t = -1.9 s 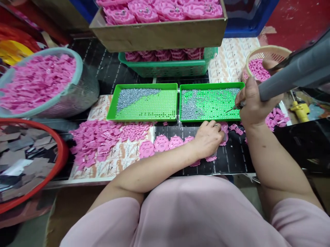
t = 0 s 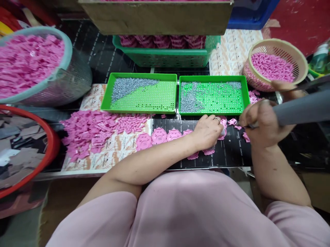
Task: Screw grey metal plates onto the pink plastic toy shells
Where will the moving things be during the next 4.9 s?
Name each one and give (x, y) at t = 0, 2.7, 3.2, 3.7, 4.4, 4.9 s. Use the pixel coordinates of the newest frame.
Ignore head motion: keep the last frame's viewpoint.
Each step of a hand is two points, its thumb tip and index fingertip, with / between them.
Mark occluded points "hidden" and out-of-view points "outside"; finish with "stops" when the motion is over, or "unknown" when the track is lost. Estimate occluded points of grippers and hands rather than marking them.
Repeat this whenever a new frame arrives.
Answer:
grey electric screwdriver: (296, 111) hidden (283, 122) (284, 120) (285, 67) (273, 58)
left hand: (220, 133)/(217, 131) (220, 133)/(218, 130) (220, 132)/(218, 130) (220, 133)/(219, 129) (220, 135)/(218, 131) (212, 114)/(211, 116)

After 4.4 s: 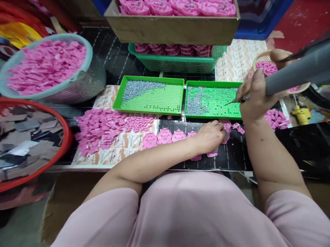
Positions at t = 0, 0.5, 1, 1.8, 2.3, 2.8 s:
grey electric screwdriver: (286, 78) (275, 69) (284, 84) (318, 149) (319, 152) (299, 131)
left hand: (223, 138)/(221, 135) (216, 118)/(215, 119) (217, 115)/(221, 108) (225, 137)/(219, 135) (224, 139)/(222, 137) (217, 132)/(217, 129)
right hand: (256, 67)/(267, 55) (240, 68)/(253, 58) (258, 67)/(264, 55) (305, 131)/(275, 150) (298, 137)/(272, 152) (254, 122)/(271, 106)

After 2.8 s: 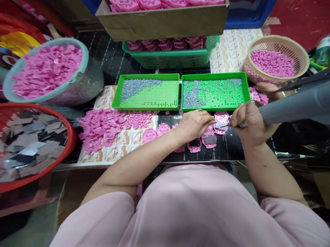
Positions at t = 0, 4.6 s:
grey electric screwdriver: (289, 108) (272, 95)
pink toy shell with grey plate: (209, 137) (209, 131)
left hand: (214, 123)/(214, 121) (211, 138)/(210, 131)
right hand: (246, 105)/(261, 87) (237, 94)/(246, 79)

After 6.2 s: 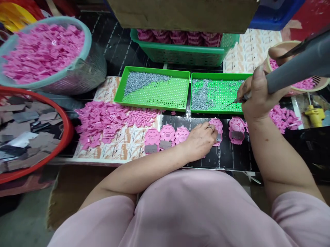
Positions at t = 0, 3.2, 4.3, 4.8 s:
grey electric screwdriver: (289, 73) (285, 130) hidden (293, 63)
right hand: (259, 67)/(274, 55) (262, 117)/(269, 110) unknown

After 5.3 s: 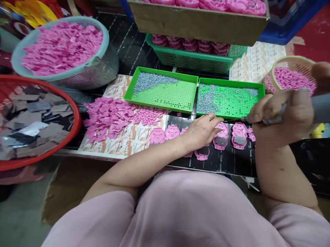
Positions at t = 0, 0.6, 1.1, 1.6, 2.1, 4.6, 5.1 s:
grey electric screwdriver: (301, 105) (306, 150) (298, 150) (291, 149) (302, 160) hidden (276, 133)
left hand: (220, 130)/(222, 122) (225, 140)/(216, 138) (221, 141)/(217, 140) (217, 144)/(212, 141) (222, 147)/(216, 144) (222, 145)/(218, 138) (221, 151)/(225, 141)

